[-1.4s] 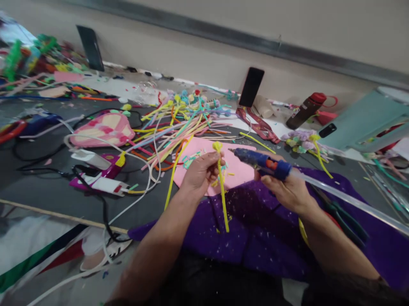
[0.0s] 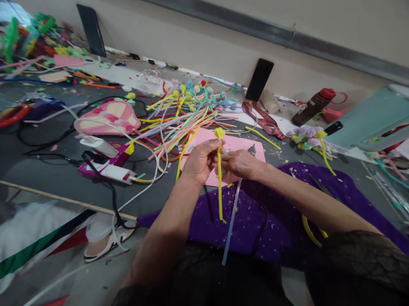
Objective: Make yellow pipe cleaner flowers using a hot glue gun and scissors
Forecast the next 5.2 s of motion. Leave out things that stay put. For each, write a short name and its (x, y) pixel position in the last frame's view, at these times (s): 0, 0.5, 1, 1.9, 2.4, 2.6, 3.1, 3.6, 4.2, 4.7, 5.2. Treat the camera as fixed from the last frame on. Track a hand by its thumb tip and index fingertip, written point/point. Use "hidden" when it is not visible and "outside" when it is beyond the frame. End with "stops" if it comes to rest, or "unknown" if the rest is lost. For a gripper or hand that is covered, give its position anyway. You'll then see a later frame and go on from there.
yellow pipe cleaner flower: (220, 172) (224, 176) (228, 178) (227, 173) (228, 178) (228, 180) (226, 185) (224, 189) (221, 193) (217, 194) (215, 195)
left hand: (221, 143)/(223, 144) (227, 146)/(228, 147) (233, 147)/(232, 151) (230, 145)/(227, 154) (234, 148)/(231, 158) (236, 149)/(231, 158) (235, 151)/(232, 160) (235, 152)/(233, 159) (235, 154)/(236, 159) (241, 161)/(243, 168) (241, 162)/(244, 169)
right hand: (225, 168)/(224, 168) (239, 150)/(234, 142) (236, 152)/(232, 137) (240, 147)/(236, 148) (240, 150)/(237, 153) (240, 151)/(239, 153) (241, 150)/(240, 150) (240, 155)/(236, 154) (255, 146)/(252, 146) (253, 154)/(249, 154) (251, 156)/(248, 157)

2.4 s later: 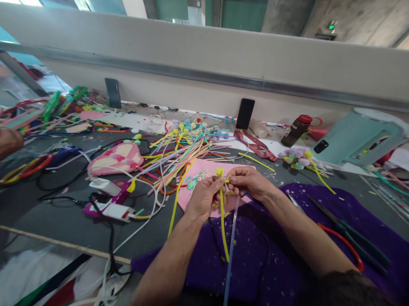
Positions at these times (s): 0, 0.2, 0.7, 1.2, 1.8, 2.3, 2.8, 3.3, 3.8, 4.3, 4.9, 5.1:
yellow pipe cleaner flower: (222, 209) (222, 211) (220, 217) (218, 221) (215, 225) (211, 227) (209, 228) (209, 228) (209, 227) (221, 220) (225, 206) (226, 206)
left hand: (225, 179)/(224, 187) (226, 180)/(224, 188) (226, 181)/(225, 190) (226, 182)/(225, 189) (226, 184)/(229, 189) (233, 190)/(236, 197) (233, 191)/(237, 198) (235, 191)/(236, 198) (234, 189)/(234, 196) (228, 186)/(230, 191) (225, 184)/(226, 190) (225, 184)/(226, 190)
right hand: (230, 180)/(229, 182) (230, 181)/(231, 182) (231, 180)/(230, 180) (230, 185)/(227, 184) (242, 176)/(240, 175) (241, 183)/(238, 183) (240, 185)/(237, 187) (239, 184)/(237, 187) (244, 180)/(236, 178) (243, 172)/(237, 172) (230, 183)/(230, 185) (229, 183)/(231, 184)

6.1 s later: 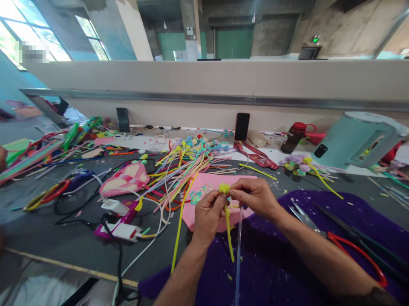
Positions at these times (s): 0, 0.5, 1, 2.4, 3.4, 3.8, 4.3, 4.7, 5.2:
yellow pipe cleaner flower: (228, 218) (226, 216) (227, 220) (222, 226) (227, 225) (232, 235) (242, 246) (243, 247) (235, 238)
small yellow pipe cleaner piece: hidden hidden hidden (232, 194) (226, 193) (228, 195) (243, 197) (244, 201) (234, 200)
left hand: (225, 196)/(228, 201) (219, 194)/(221, 194) (219, 193)/(220, 195) (221, 191)/(222, 193) (224, 191)/(223, 196) (228, 194)/(229, 201) (238, 204)/(244, 212) (241, 207)/(247, 216) (226, 198)/(235, 205)
right hand: (231, 193)/(230, 196) (219, 208)/(224, 210) (220, 206)/(224, 213) (233, 193)/(232, 192) (229, 195)/(227, 195) (229, 198)/(228, 197) (248, 195)/(245, 193) (247, 200)/(249, 197) (237, 200)/(236, 198)

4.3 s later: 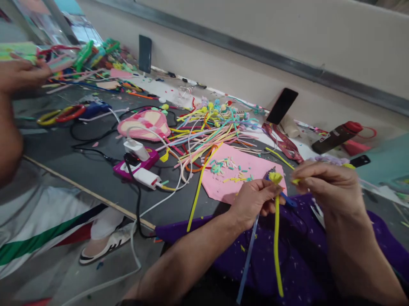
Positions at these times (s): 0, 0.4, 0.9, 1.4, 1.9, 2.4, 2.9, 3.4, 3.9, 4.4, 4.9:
blue hot glue gun: (281, 194) (281, 194) (281, 194) (281, 194) (281, 194) (281, 194) (281, 194) (281, 194) (273, 182) (342, 174) (314, 194)
yellow pipe cleaner flower: (277, 228) (278, 230) (273, 219) (268, 218) (268, 216) (267, 210) (263, 207) (259, 203) (258, 207) (257, 211) (260, 211)
small yellow pipe cleaner piece: (296, 181) (302, 186) (278, 181) (274, 172) hidden hidden hidden hidden hidden hidden hidden
left hand: (284, 186)/(282, 196) (288, 191)/(286, 201) (272, 176)/(276, 186) (268, 172)/(270, 180) (270, 172)/(268, 180) (274, 176)/(268, 183) (272, 172)/(264, 180) (266, 168)/(259, 175) (264, 168)/(259, 173) (255, 163)/(254, 170) (264, 169)/(257, 172)
right hand: (304, 181)/(302, 177) (308, 186)/(311, 184) (283, 182)/(284, 180) (279, 172)/(276, 171) (275, 175)/(273, 176) (277, 173)/(274, 176) (275, 174)/(272, 176) (283, 168)/(278, 174) (274, 193)/(278, 182) (344, 196)/(313, 184) (309, 217)/(295, 209)

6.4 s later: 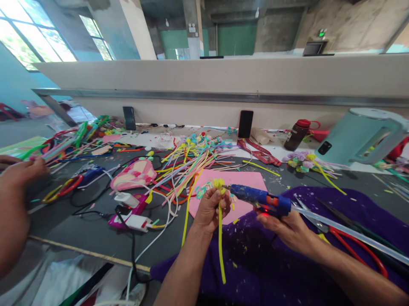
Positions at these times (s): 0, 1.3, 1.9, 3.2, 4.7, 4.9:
blue hot glue gun: (261, 198) (271, 193) (250, 187) (259, 191) stops
yellow pipe cleaner flower: (220, 228) (221, 229) (224, 236) (229, 232) (225, 234) (222, 234)
left hand: (222, 192)/(224, 197) (221, 191)/(222, 200) (225, 197)/(227, 207) (233, 195)/(235, 199) (240, 196)/(244, 201) (240, 196)/(243, 202)
right hand: (261, 219)/(256, 217) (264, 208)/(261, 210) (256, 192)/(253, 185) (243, 194)/(240, 198) (247, 189)/(246, 190) (247, 190)/(246, 190)

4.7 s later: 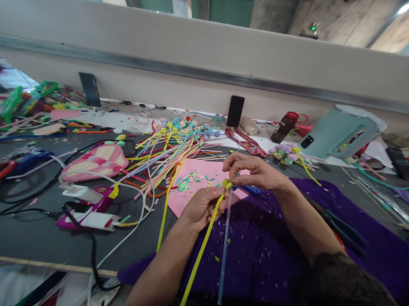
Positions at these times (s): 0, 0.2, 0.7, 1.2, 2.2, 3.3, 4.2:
yellow pipe cleaner flower: (207, 235) (203, 235) (199, 235) (199, 235) (219, 207) (218, 205) (212, 196)
left hand: (226, 191)/(229, 196) (226, 191)/(229, 197) (226, 192)/(228, 198) (226, 192)/(228, 198) (211, 183)/(213, 185) (212, 185)/(214, 188) (208, 183)/(209, 177)
right hand: (234, 184)/(233, 185) (235, 185)/(233, 185) (233, 185)/(232, 185) (233, 184)/(231, 185) (218, 184)/(220, 180) (216, 182)/(216, 184) (207, 192)/(208, 199)

